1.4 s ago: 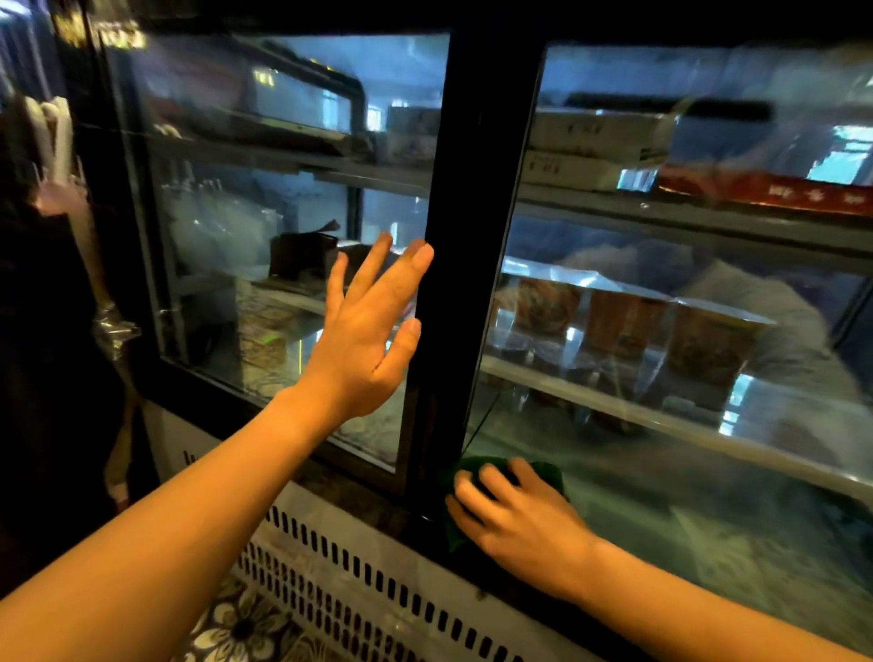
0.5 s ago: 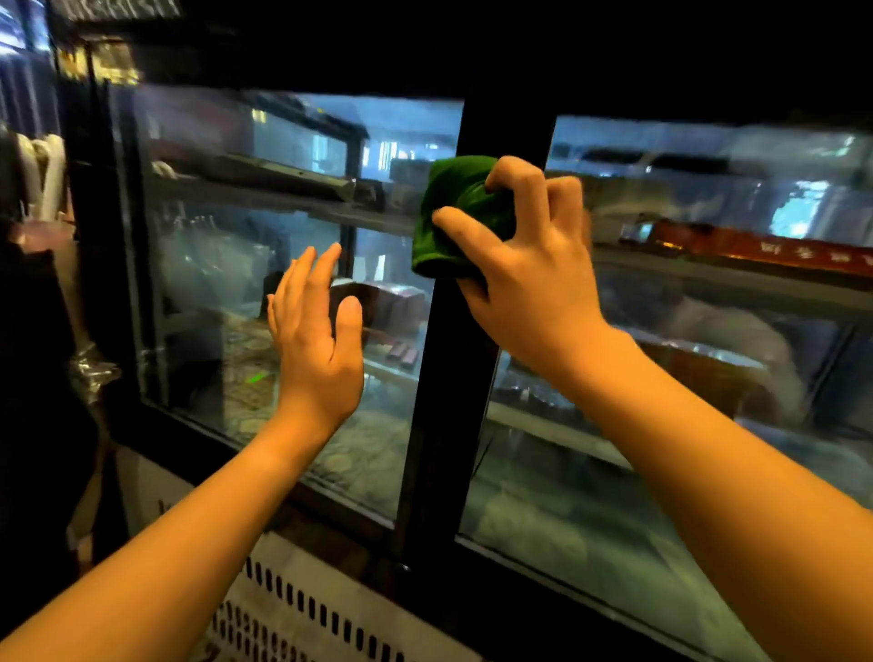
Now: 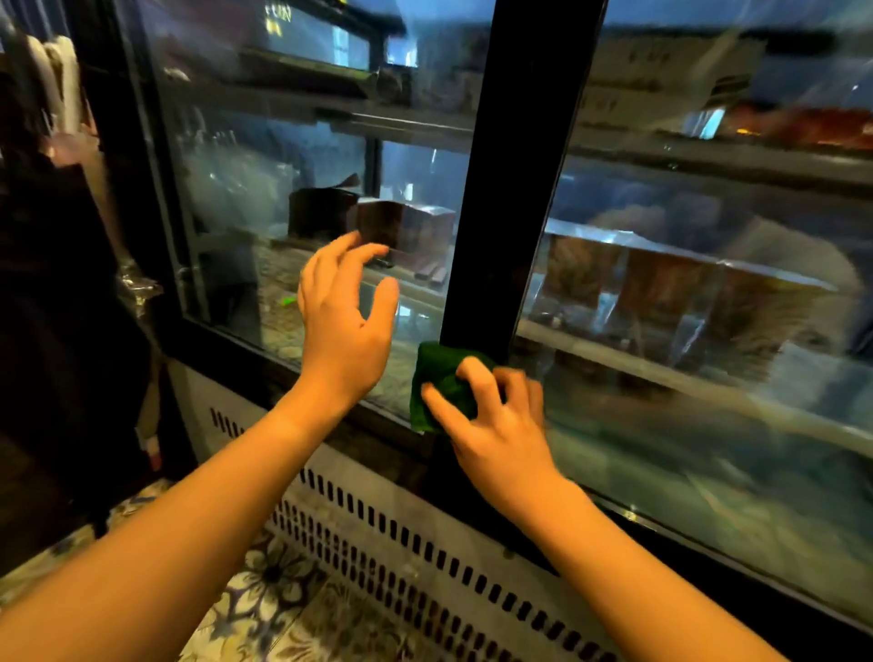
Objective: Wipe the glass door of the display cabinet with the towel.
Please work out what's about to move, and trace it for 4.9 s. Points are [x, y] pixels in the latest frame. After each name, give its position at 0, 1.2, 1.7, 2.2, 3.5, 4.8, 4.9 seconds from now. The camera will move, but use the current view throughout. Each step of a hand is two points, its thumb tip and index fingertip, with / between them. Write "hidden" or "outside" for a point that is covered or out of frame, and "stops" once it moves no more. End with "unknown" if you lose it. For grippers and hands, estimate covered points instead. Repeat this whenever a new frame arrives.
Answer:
large green towel: [453, 386] [356, 158] [454, 3] outside [412, 193] [419, 99] [425, 42]
left hand: [387, 280]/[385, 252] [364, 122]/[312, 75] [464, 37]/outside [479, 13]/outside [435, 209]/[425, 178] [431, 127]/[438, 64] [438, 90]/outside
right hand: [459, 412]/[434, 384] [475, 197]/[455, 113] [447, 225]/[468, 144] [455, 215]/[478, 140] [491, 226]/[475, 188] [457, 203]/[482, 144] [456, 203]/[483, 144]

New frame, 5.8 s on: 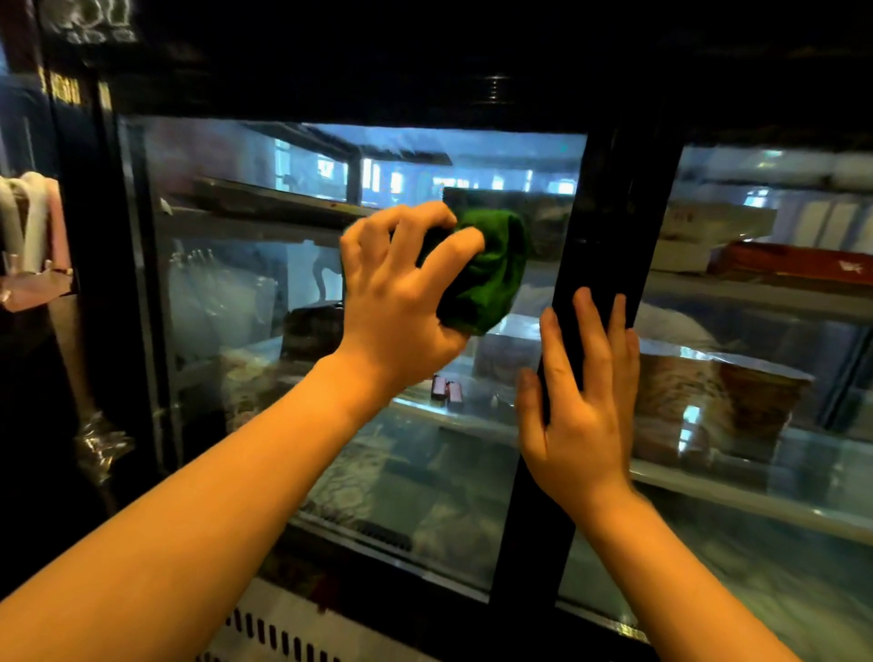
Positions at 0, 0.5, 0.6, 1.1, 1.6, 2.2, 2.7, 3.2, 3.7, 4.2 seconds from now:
large green towel: [468, 269] [441, 461] [440, 487] [428, 563] [415, 220] [373, 192] [379, 406] [372, 506] [388, 300] [350, 149]
left hand: [477, 285]/[472, 237] [451, 478]/[462, 447] [449, 508]/[462, 479] [454, 577]/[454, 557] [428, 234]/[418, 156] [402, 194]/[385, 156] [412, 413]/[393, 370] [401, 506]/[382, 467] [421, 307]/[416, 259] [381, 168]/[369, 104]

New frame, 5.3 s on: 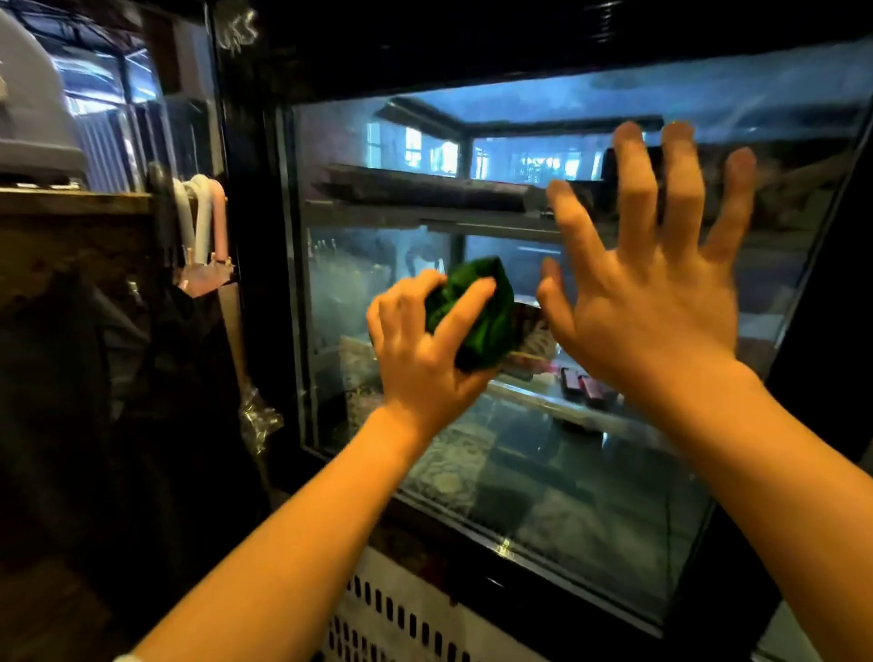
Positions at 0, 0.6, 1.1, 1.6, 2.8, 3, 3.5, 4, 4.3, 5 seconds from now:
large green towel: [468, 314] [472, 504] [453, 236] [415, 126] [394, 438] [391, 328] [362, 118] [297, 126] [315, 227] [328, 421]
left hand: [501, 326]/[482, 273] [490, 515]/[519, 518] [462, 252]/[479, 205] [440, 150]/[435, 81] [420, 445]/[419, 413] [411, 334]/[416, 297] [379, 132]/[374, 74] [318, 133]/[295, 93] [330, 237]/[313, 193] [345, 424]/[310, 393]
right hand: [559, 255]/[577, 172] [560, 256]/[573, 170] [556, 254]/[575, 169] [554, 255]/[576, 171] [481, 294]/[482, 248] stops

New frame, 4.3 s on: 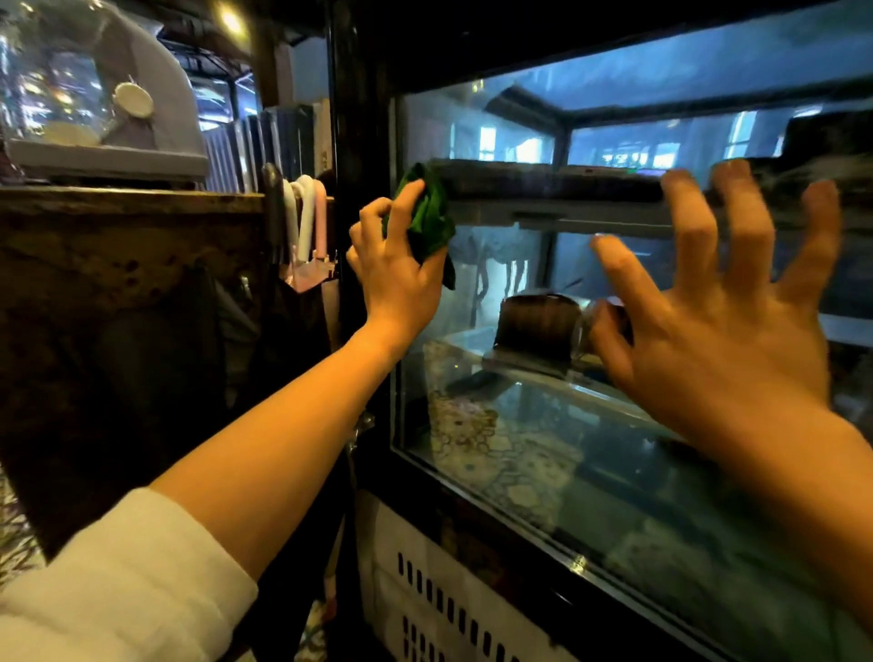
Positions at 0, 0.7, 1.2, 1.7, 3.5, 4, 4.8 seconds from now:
large green towel: [424, 222] [420, 426] [449, 131] [731, 50] hidden outside hidden
left hand: [440, 233]/[424, 187] [438, 431]/[404, 396] [450, 67]/[422, 86] outside/[752, 38] outside outside outside
right hand: [617, 292]/[625, 234] [622, 296]/[628, 236] [605, 305]/[612, 217] [649, 202]/[683, 83] unknown

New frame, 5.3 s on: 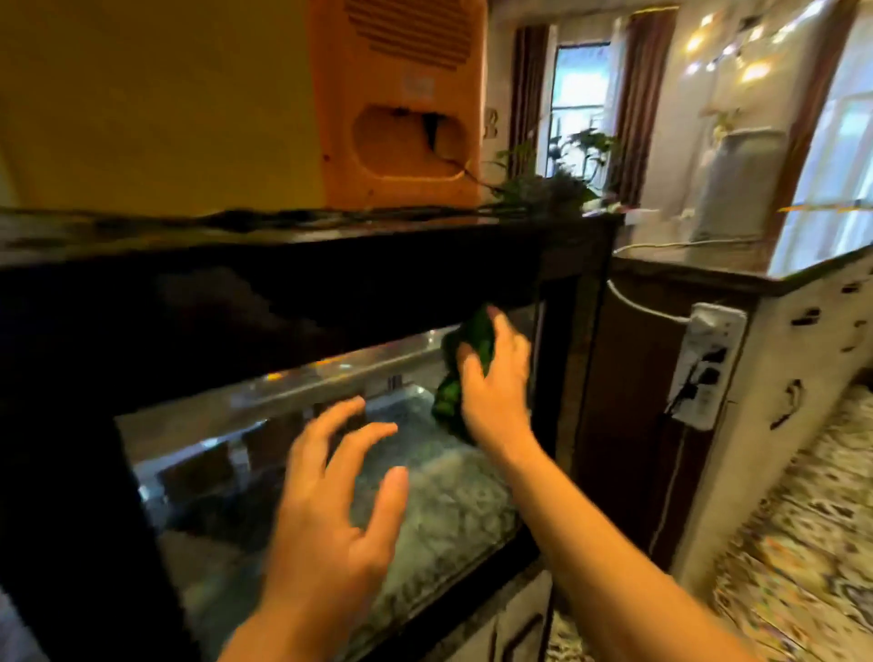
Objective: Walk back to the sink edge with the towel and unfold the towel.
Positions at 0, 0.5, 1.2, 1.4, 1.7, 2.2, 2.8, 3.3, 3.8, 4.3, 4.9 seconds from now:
large green towel: [467, 375] outside outside outside outside outside outside outside outside outside outside
left hand: [398, 459]/[400, 431] outside outside outside outside outside outside outside outside outside outside
right hand: [467, 347]/[492, 311] outside outside outside outside outside outside outside outside outside outside

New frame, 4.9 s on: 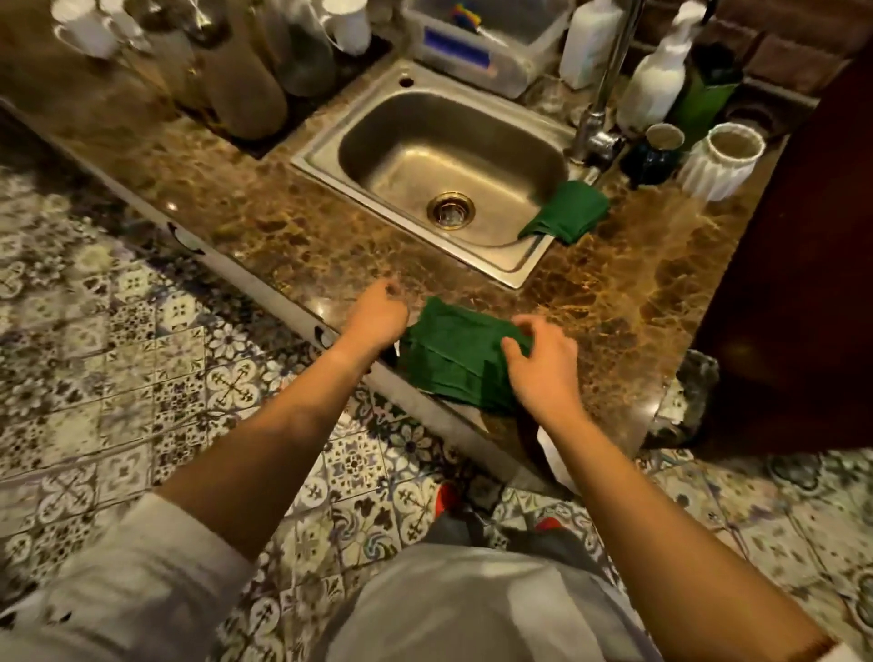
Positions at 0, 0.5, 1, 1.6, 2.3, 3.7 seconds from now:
large green towel: [461, 355] [464, 351] [510, 369] [518, 345] [490, 360] [489, 357]
left hand: [399, 310]/[406, 299] [389, 323]/[396, 318] [460, 325]/[434, 337] [423, 274]/[430, 268] [424, 360]/[436, 320] [394, 333]/[398, 328]
right hand: [507, 338]/[515, 323] [439, 323]/[453, 304] [580, 364]/[571, 349] [632, 374]/[669, 328] [592, 432]/[601, 418] [568, 432]/[570, 429]

